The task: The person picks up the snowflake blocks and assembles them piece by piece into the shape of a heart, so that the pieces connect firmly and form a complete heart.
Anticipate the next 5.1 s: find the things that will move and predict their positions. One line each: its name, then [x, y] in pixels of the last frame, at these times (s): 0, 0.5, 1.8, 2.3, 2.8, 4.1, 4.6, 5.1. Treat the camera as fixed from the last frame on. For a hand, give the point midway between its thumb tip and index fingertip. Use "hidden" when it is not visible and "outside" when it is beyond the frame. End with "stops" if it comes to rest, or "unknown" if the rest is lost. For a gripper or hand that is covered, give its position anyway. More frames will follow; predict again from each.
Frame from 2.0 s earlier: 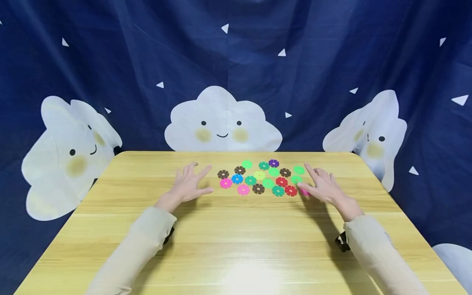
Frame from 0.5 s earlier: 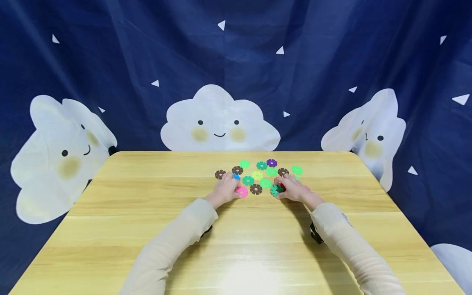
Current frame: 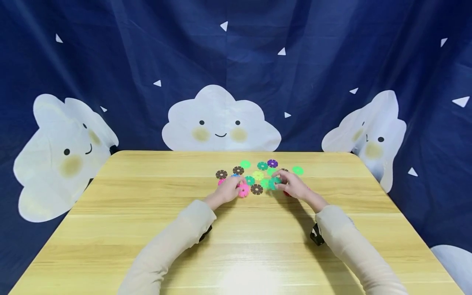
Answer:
pink snowflake block: [243, 190] [251, 179] [255, 178] [256, 179] [253, 176] [247, 172] [243, 173] [242, 174]
teal snowflake block: [274, 184] [268, 175] [267, 176] [265, 176] [264, 174] [248, 165] hidden hidden
light green snowflake block: [265, 184] [265, 184] [265, 184] [265, 184] [265, 184] [265, 184] [267, 183] [266, 172]
left hand: [243, 187] [249, 176] [254, 174] [253, 175] [249, 167] [245, 168] [243, 170] [241, 170]
right hand: [273, 182] [267, 174] [266, 177] [263, 178] [264, 176] [271, 183] [268, 184] [265, 171]

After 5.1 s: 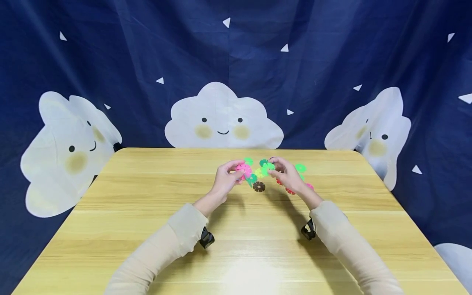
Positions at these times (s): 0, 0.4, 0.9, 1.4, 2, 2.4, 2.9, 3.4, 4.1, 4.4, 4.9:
pink snowflake block: [244, 171] [245, 172] [248, 172] [250, 176] [253, 176] [253, 176] [252, 177] [251, 177] [247, 178] [245, 177] [238, 175]
teal snowflake block: hidden hidden hidden [254, 186] [256, 189] [256, 190] [255, 190] [254, 191] [249, 192] [246, 191] [240, 189]
light green snowflake block: [268, 169] [263, 169] [262, 169] [261, 173] [264, 174] [263, 174] [263, 175] [263, 176] [261, 176] [258, 178] [248, 177]
left hand: [243, 167] [244, 168] [248, 169] [250, 172] [254, 173] [253, 172] [252, 173] [252, 173] [255, 173] [255, 178] [249, 176]
right hand: [267, 168] [264, 170] [264, 170] [264, 175] [265, 177] [264, 176] [265, 175] [266, 178] [261, 179] stops

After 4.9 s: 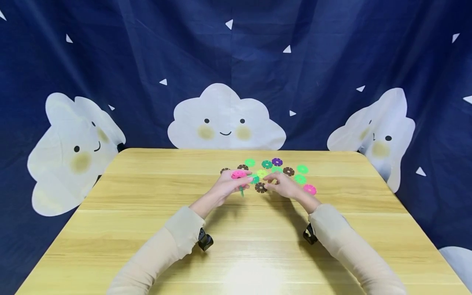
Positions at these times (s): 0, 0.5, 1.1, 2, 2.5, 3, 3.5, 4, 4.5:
pink snowflake block: [240, 176] [238, 176] [242, 180] [247, 183] [249, 184] [243, 179] [244, 182] [244, 187] [244, 188]
teal snowflake block: [242, 190] [243, 189] [240, 168] [253, 172] [250, 172] [249, 174] [251, 177] stops
light green snowflake block: [250, 178] hidden hidden [237, 176] [238, 175] [235, 177] [237, 178] hidden hidden
brown snowflake block: [260, 188] [261, 186] [263, 179] [257, 181] [258, 180] [262, 173] [263, 171] [260, 171] [256, 171]
left hand: [251, 177] [250, 174] [242, 169] [246, 174] [252, 171] [251, 175] [254, 180] stops
right hand: [263, 182] [261, 188] [263, 181] [255, 183] [256, 182] [263, 172] [264, 169] [262, 168] [258, 168]

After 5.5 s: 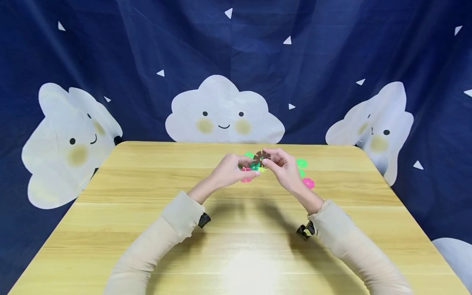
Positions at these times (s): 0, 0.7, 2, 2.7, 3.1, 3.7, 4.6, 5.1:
pink snowflake block: [246, 176] [247, 176] [249, 181] [245, 177] [245, 176] [249, 181] [253, 185] [255, 188]
teal snowflake block: [254, 166] [253, 164] [250, 171] [245, 168] [244, 166] [248, 170] [253, 173] [255, 176]
brown snowflake block: [261, 159] [258, 158] [251, 161] [248, 158] [246, 157] [249, 159] [254, 162] [257, 166]
red snowflake block: hidden hidden [292, 184] [291, 181] [281, 172] [273, 162] [269, 163] [268, 167]
left hand: [257, 173] [255, 168] [252, 157] [248, 154] [246, 152] [248, 155] [253, 157] [256, 162]
right hand: [262, 157] [262, 152] [281, 170] [290, 181] [280, 171] [274, 162] [267, 164] [267, 168]

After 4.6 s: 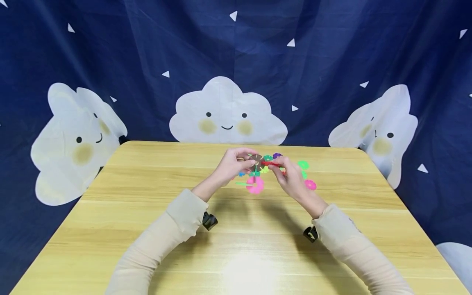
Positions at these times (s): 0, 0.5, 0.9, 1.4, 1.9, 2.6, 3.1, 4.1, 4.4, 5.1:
teal snowflake block: [255, 174] [258, 176] [257, 172] [255, 174] [252, 178] [250, 180] [247, 177] [245, 179] [247, 178] [242, 175]
light green snowflake block: [243, 184] [244, 188] [246, 185] [246, 187] [243, 191] [243, 194] [241, 192] [239, 189] [241, 189] [237, 186]
brown snowflake block: [256, 163] [259, 167] [257, 161] [255, 164] [252, 171] [250, 174] [246, 172] [242, 169] [243, 167] [239, 163]
red snowflake block: [271, 164] [270, 168] [271, 161] [267, 162] [264, 165] [262, 165] [252, 163] [251, 163] [253, 163] [249, 159]
red snowflake block: [285, 176] [285, 176] [285, 176] [285, 176] [285, 176] [285, 176] [285, 176] [284, 179] [285, 179] [276, 160]
left hand: [256, 158] [259, 163] [257, 158] [255, 157] [263, 161] [261, 167] [257, 163] [256, 165] [256, 166] [253, 162]
right hand: [269, 165] [269, 169] [271, 161] [270, 163] [264, 166] [268, 164] [288, 169] [284, 181] [285, 180] [277, 158]

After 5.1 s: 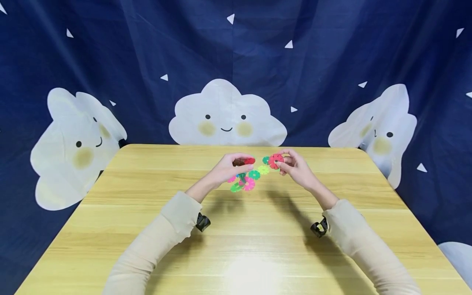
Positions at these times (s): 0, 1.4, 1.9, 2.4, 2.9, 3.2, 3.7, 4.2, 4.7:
pink snowflake block: [248, 184] [251, 187] [248, 190] [254, 189] [256, 196] [251, 195] [245, 195] [249, 195] [253, 193]
teal snowflake block: [242, 177] [247, 179] [243, 181] [247, 183] [248, 191] [242, 189] [236, 189] [239, 190] [242, 189]
light green snowflake block: [237, 188] [240, 191] [237, 194] [244, 196] [249, 205] [243, 203] [237, 204] [241, 203] [248, 201]
brown snowflake block: [238, 165] [245, 165] [240, 167] [242, 176] [239, 183] [234, 180] [230, 181] [232, 183] [234, 183]
red snowflake block: [249, 161] [254, 163] [251, 164] [249, 167] [245, 175] [238, 173] stops
red snowflake block: [276, 161] [263, 160] [258, 162] [257, 162] [253, 167] [246, 166] [241, 166] stops
left hand: [252, 164] [259, 163] [254, 167] [250, 165] [250, 161] [244, 164] stops
right hand: [276, 160] [263, 159] [258, 162] [261, 158] [257, 161] [255, 159] [256, 180] [252, 182] [256, 185]

